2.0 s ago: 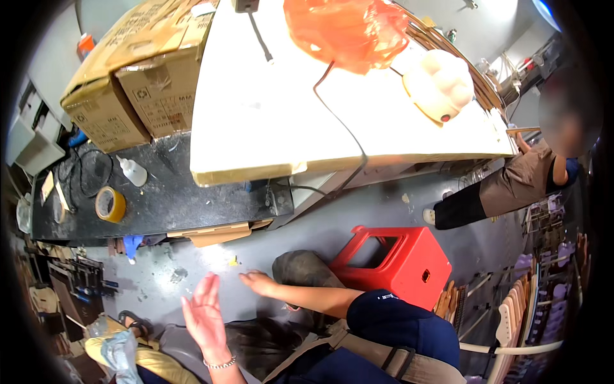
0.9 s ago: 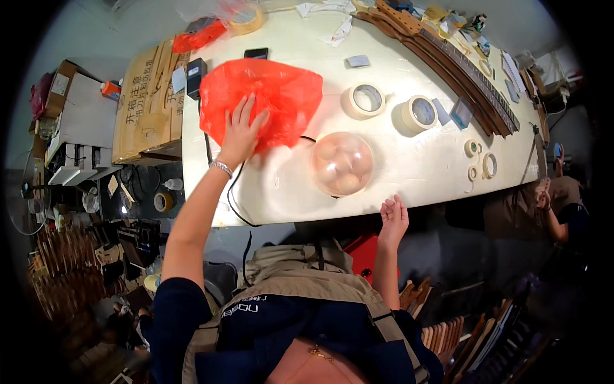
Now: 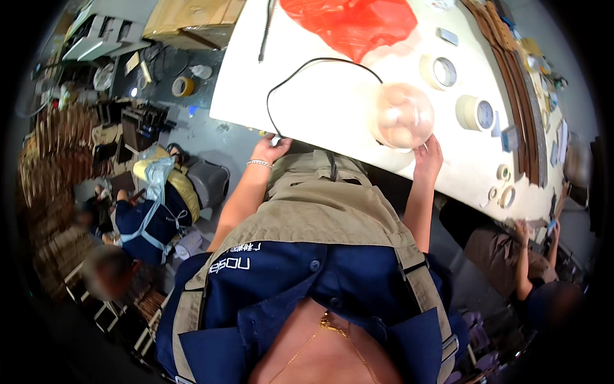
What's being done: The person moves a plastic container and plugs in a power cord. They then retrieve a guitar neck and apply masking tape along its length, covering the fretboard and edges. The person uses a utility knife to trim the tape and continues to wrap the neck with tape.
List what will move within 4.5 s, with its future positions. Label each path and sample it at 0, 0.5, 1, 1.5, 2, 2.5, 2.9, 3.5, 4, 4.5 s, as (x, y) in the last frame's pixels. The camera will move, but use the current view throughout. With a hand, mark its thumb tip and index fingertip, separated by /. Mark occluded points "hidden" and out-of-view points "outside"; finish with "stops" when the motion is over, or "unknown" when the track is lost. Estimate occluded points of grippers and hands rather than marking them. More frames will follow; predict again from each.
cream egg cooker with clear dome: (402, 116) (402, 116) (395, 116) (393, 127) (326, 128) (158, 129) (114, 141) (85, 105) (65, 83) (57, 62)
black egg cooker power cord: (278, 86) (256, 124) (314, 63) (301, 80) (227, 113) (129, 161) (105, 166) (82, 127) (61, 99) hidden
left hand: (273, 134)/(283, 131) (216, 99)/(217, 77) (380, 75)/(383, 81) (369, 91)/(373, 92) (279, 101)/(296, 95) (138, 133)/(149, 121) (107, 153)/(115, 143) (82, 118)/(88, 111) (62, 91)/(70, 86) (52, 70)/(59, 65)
right hand: (433, 136)/(426, 130) (435, 154)/(405, 146) (433, 145)/(412, 135) (430, 149)/(407, 136) (396, 127)/(369, 112) (183, 93)/(194, 103) (120, 110)/(133, 121) (89, 79)/(100, 88) (68, 62)/(78, 69) (58, 45)/(65, 51)

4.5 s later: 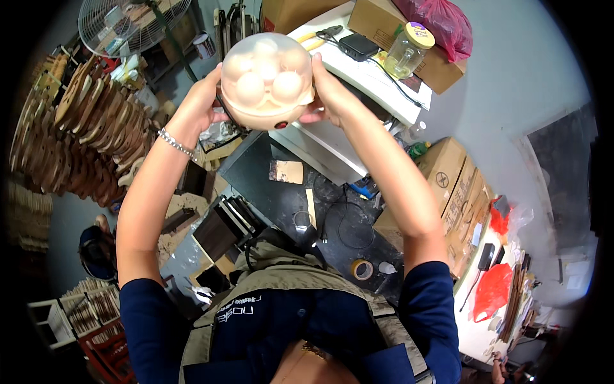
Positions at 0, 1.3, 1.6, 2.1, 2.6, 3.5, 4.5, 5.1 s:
cream egg cooker with clear dome: (268, 82) (285, 24) (287, 23) (277, 23) (283, 26) (325, 18) (327, 18) (329, 21)
black egg cooker power cord: hidden (239, 68) (239, 65) (239, 60) (239, 55) (300, 46) (295, 51) (294, 49)
yellow-handled shears: (319, 37) (319, 37) (319, 37) (319, 37) (319, 37) (319, 37) (327, 65) (334, 76)
left hand: (220, 63)/(234, 75) (258, 10)/(264, 24) (261, 8)/(266, 22) (254, 12)/(258, 26) (260, 13)/(264, 26) (301, 7)/(308, 11) (302, 9)/(309, 14) (304, 14)/(307, 21)
right hand: (316, 51)/(286, 74) (323, 9)/(302, 33) (323, 8)/(303, 28) (312, 7)/(294, 35) (321, 12)/(302, 40) (358, 11)/(345, 25) (314, 86)/(308, 78) (328, 99)/(320, 93)

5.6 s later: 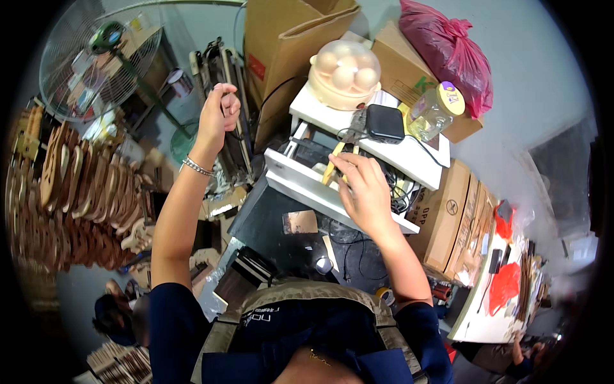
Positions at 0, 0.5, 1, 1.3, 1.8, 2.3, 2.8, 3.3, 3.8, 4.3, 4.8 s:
black egg cooker power cord: (257, 125) (271, 183) (219, 176) (221, 161) (224, 163) (236, 157) (251, 125) (240, 119) (270, 84) (239, 98) (257, 118)
large folded brown cardboard: (288, 53) (288, 53) (288, 53) (274, 44) (265, 52) (270, 53) (266, 36) (278, 32) (270, 40) (265, 55) (278, 42)
left hand: (220, 84)/(235, 92) (277, 206)/(276, 194) (167, 136)/(179, 129) (173, 130)/(184, 126) (179, 136)/(190, 135) (222, 112)/(224, 110) (262, 75)/(254, 67) (250, 86)/(242, 78) (236, 59)/(227, 56) (187, 71)/(169, 70) (188, 100)/(179, 98)
right hand: (342, 183)/(335, 158) (257, 142)/(243, 155) (262, 86)/(252, 70) (320, 45)/outside (295, 30)/(302, 14) (315, 26)/(307, 3) (274, 26)/outside (331, 6)/outside outside (302, 16)/outside outside

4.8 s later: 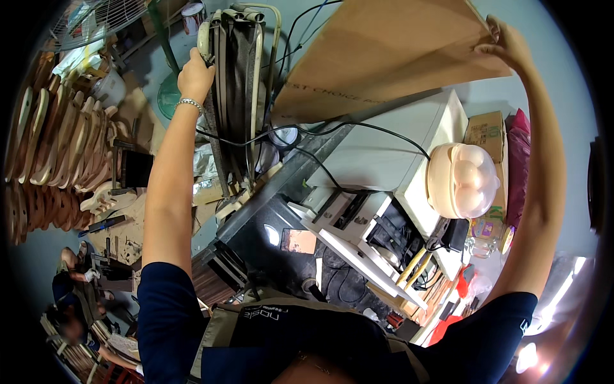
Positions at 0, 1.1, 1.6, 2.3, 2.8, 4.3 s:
black egg cooker power cord: (302, 129) (296, 133) (290, 133) (288, 147) (311, 142) (309, 111)
large folded brown cardboard: (384, 56) (383, 51) (391, 52) (332, 83) (355, 72) (363, 71)
folded metal-frame fabric chair: (235, 96) (224, 104) (209, 108) (189, 113) (258, 86) (279, 99)
left hand: (212, 65)/(198, 57) (190, 73)/(175, 67) (175, 82)/(161, 76) (144, 102)/(135, 97) (249, 70)/(235, 58) (357, 13)/(345, 8)
right hand: (484, 50)/(489, 23) (461, 13)/outside (480, 38)/(476, 5) (372, 81)/(386, 66) (404, 61)/(408, 60) (434, 266)/(443, 260)

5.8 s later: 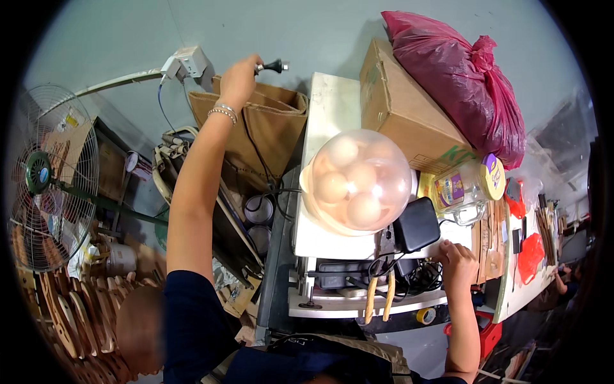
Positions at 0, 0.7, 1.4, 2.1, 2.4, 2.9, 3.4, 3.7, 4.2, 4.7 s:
cream egg cooker with clear dome: (356, 182) (356, 182) (356, 182) (356, 182) (356, 182) (356, 182) (356, 182) (356, 182) (364, 192) (366, 193)
black egg cooker power cord: (264, 195) (266, 193) (250, 201) (247, 199) (241, 199) (226, 169) (263, 187) stops
black plug with long cable: (275, 66) (277, 81) (291, 104) (291, 104) (291, 104) (291, 104) (291, 104) hidden hidden hidden
left hand: (253, 70)/(258, 64) (275, 83)/(273, 81) (192, 86)/(185, 87) (191, 79)/(189, 80) (193, 76)/(190, 76) (194, 67)/(188, 64) (264, 206)/(269, 198) (327, 230)/(269, 182) (326, 219)/(305, 161) (324, 216)/(307, 163)
right hand: (441, 253)/(446, 248) (439, 260)/(446, 249) (447, 259)/(451, 252) (448, 264)/(453, 260) (450, 265)/(454, 263) (448, 251)/(450, 250) (437, 249)/(444, 246) (425, 258)/(432, 238) (367, 258)/(380, 209) (364, 255)/(381, 208)

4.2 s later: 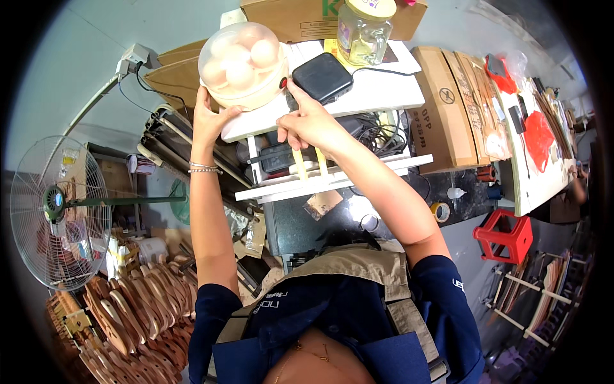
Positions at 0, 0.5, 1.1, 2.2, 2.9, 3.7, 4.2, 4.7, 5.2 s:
yellow-handled shears: (309, 158) (309, 158) (309, 158) (341, 184) (372, 61) (339, 72) hidden hidden hidden
left hand: (242, 108)/(218, 75) (242, 106)/(219, 75) (203, 148)/(176, 136) (341, 228)/(318, 198) (379, 87)/(362, 68) (420, 246)/(419, 231) (412, 252)/(407, 240) (422, 247)/(419, 238) (466, 246)/(461, 239)
right hand: (283, 124)/(293, 84) (279, 122)/(294, 83) (365, 208)/(365, 212) (460, 204)/(458, 211) (459, 206)/(457, 213) (425, 262)/(419, 258) (411, 270)/(408, 264) (418, 264)/(415, 261) (448, 287)/(436, 280)

